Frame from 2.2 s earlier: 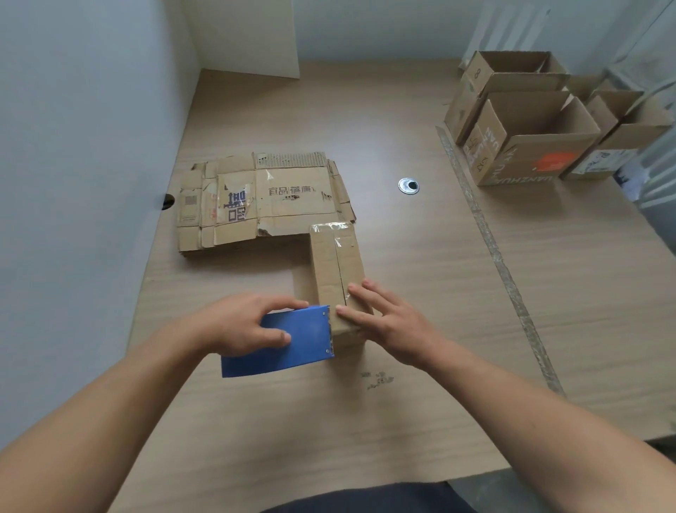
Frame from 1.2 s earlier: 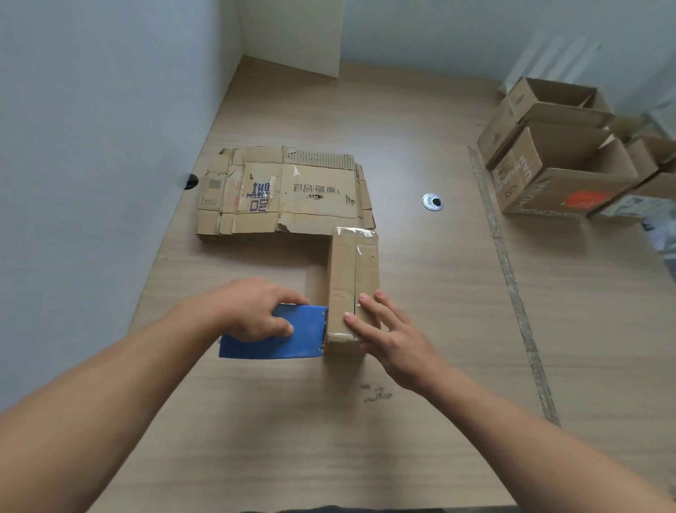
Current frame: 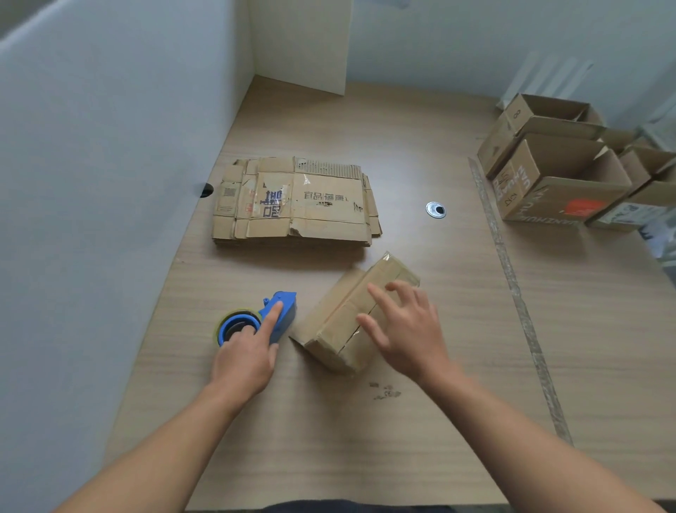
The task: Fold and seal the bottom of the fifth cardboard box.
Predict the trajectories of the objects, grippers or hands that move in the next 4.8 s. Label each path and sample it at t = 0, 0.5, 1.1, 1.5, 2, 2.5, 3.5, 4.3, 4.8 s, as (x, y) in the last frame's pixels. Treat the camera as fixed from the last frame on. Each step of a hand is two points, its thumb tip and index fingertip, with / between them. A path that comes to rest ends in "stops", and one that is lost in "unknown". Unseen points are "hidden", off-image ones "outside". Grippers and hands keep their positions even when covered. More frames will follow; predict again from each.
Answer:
narrow cardboard box with red print: (354, 313) (359, 322) (395, 333) (395, 333) (390, 336) (393, 336) (393, 335) (393, 329) (396, 330)
left hand: (277, 338)/(273, 296) (333, 340)/(320, 315) (354, 324)/(346, 315) (346, 319)/(335, 301) (370, 331)/(321, 311) (351, 327)/(328, 307) (351, 326)/(329, 309) (357, 329)/(330, 315) (365, 331)/(330, 316)
right hand: (361, 314)/(371, 288) (395, 282)/(392, 267) (432, 307)/(432, 300) (432, 305)/(428, 310) (411, 325)/(439, 291) (446, 338)/(442, 306) (454, 324)/(445, 310) (449, 332)/(449, 321) (442, 313)/(442, 297)

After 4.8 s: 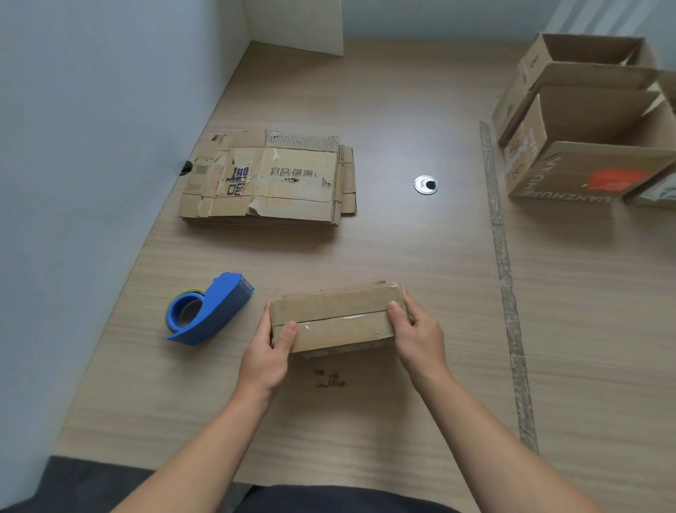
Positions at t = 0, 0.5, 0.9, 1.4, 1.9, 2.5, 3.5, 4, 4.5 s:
narrow cardboard box with red print: (336, 319) (341, 323) (336, 299) (349, 299) (356, 309) (347, 329) stops
left hand: (295, 319)/(271, 300) (296, 318)/(279, 295) (277, 305)/(277, 285) (295, 328)/(286, 277) (299, 326)/(290, 288) (292, 311)/(284, 289) (296, 342)/(291, 313) (293, 321)/(284, 298) (295, 331)/(288, 296)
right hand: (390, 304)/(399, 286) (392, 295)/(395, 287) (397, 296)/(401, 270) (397, 292)/(401, 273) (432, 279)/(427, 270) (391, 304)/(390, 293) (417, 286)/(402, 284) (410, 308)/(406, 290) (422, 303)/(412, 285)

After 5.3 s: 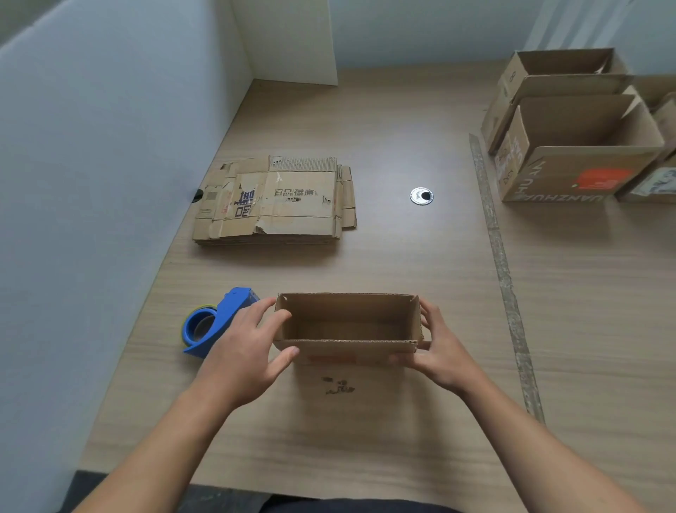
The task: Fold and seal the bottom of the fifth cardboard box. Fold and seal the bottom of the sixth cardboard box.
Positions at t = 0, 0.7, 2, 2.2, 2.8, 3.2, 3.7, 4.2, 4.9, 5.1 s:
narrow cardboard box with red print: (350, 329) (394, 303) (643, 222) (592, 210) outside (644, 217) (555, 202) (573, 201) stops
left hand: (295, 349)/(286, 316) (294, 332)/(291, 305) (636, 230)/(619, 212) (607, 220)/(579, 212) (610, 230)/(588, 222) (632, 228)/(610, 216) (582, 225)/(558, 216) (537, 240)/(527, 218) (261, 325)/(253, 298) (240, 299)/(232, 276)
right hand: (387, 362)/(405, 294) (429, 348)/(468, 281) outside (667, 226)/outside outside outside (632, 213)/(644, 170) (652, 229)/(647, 225) (332, 286)/(340, 276) (309, 263)/(322, 257)

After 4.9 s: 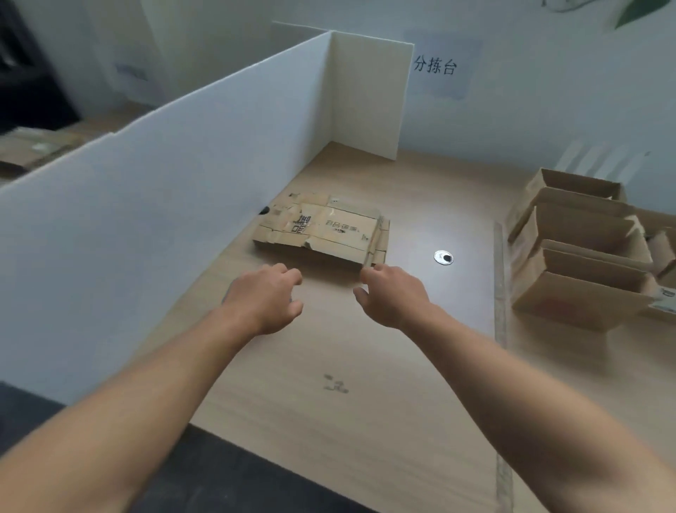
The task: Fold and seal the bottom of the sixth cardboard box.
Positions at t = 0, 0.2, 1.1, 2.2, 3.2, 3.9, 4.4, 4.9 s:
torn cardboard box with dark Chinese lettering: (330, 227) (330, 227) (330, 234) (366, 266) (351, 290) (328, 258) (330, 247) (348, 302)
flattened cardboard box with white shipping label: hidden hidden hidden (373, 214) (376, 227) (337, 226) stops
left hand: (303, 294)/(301, 276) (290, 275)/(288, 260) (293, 218)/(292, 214) (328, 232)/(317, 213) (310, 236)/(307, 213) (300, 225)/(288, 219) (309, 205)/(301, 199) (312, 298)/(312, 242)
right hand: (359, 283)/(366, 281) (346, 266)/(355, 266) (343, 226)/(351, 224) (409, 248)/(416, 253) (407, 248)/(423, 247) (358, 236)/(368, 243) (356, 222)/(371, 221) (371, 295)/(390, 267)

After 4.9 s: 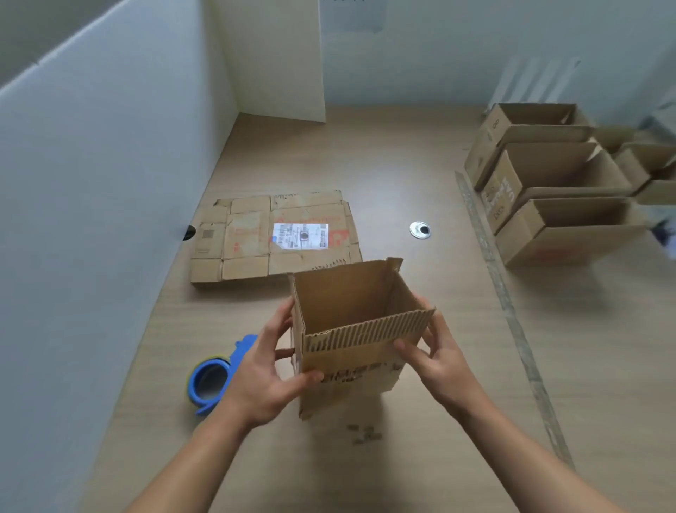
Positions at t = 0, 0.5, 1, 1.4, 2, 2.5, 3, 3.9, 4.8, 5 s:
torn cardboard box with dark Chinese lettering: (352, 336) (373, 388) (383, 379) (383, 350) (379, 349) (383, 355) (392, 365) (360, 370) (354, 371) (349, 370)
left hand: (322, 373)/(292, 293) (305, 291)/(313, 300) (301, 325)/(307, 300) (306, 339)/(324, 327) (322, 339)/(300, 303) (321, 332)/(304, 290) (338, 354)/(330, 319) (313, 359)/(304, 329) (321, 366)/(314, 344) (301, 369)/(295, 337)
right hand: (395, 339)/(406, 294) (426, 308)/(405, 297) (411, 294)/(394, 306) (428, 294)/(402, 304) (400, 320)/(413, 279) (410, 297)/(398, 286) (402, 330)/(403, 299) (379, 347)/(375, 314) (343, 372)/(324, 331) (339, 369)/(324, 337)

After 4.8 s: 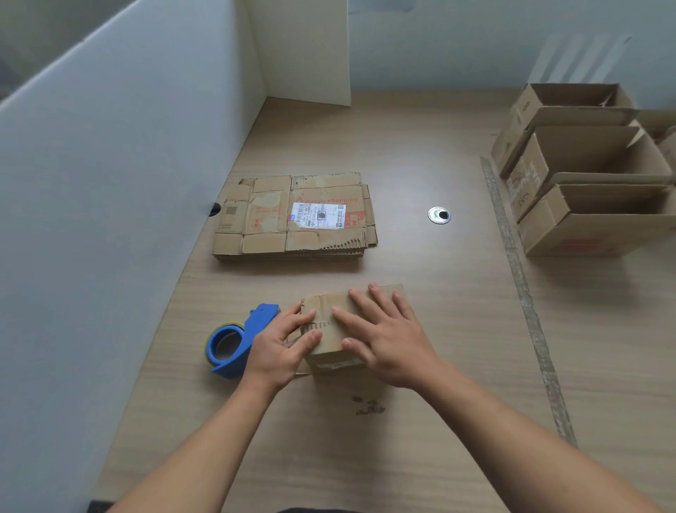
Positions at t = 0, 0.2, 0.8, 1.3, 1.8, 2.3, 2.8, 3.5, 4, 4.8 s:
blue tape dispenser: (241, 341) (241, 341) (249, 331) (279, 298) (328, 323) (339, 323) (344, 319) (287, 336) stops
torn cardboard box with dark Chinese lettering: (349, 327) (345, 327) (331, 325) (343, 325) (373, 355) (373, 355) (373, 355) (373, 355) (373, 355) (367, 359)
left hand: (326, 334)/(321, 313) (307, 335)/(304, 305) (255, 337)/(244, 301) (265, 311)/(271, 266) (306, 339)/(330, 306) (320, 334)/(343, 288) (342, 312)/(365, 282) (290, 326)/(318, 309) (300, 319)/(323, 304) (299, 321)/(320, 304)
right hand: (346, 339)/(332, 303) (343, 337)/(332, 308) (343, 334)/(333, 308) (352, 316)/(350, 278) (360, 307)/(356, 273) (375, 302)/(373, 311) (387, 313)/(384, 325) (384, 313)/(382, 324) (394, 320)/(389, 321) (352, 356)/(350, 301)

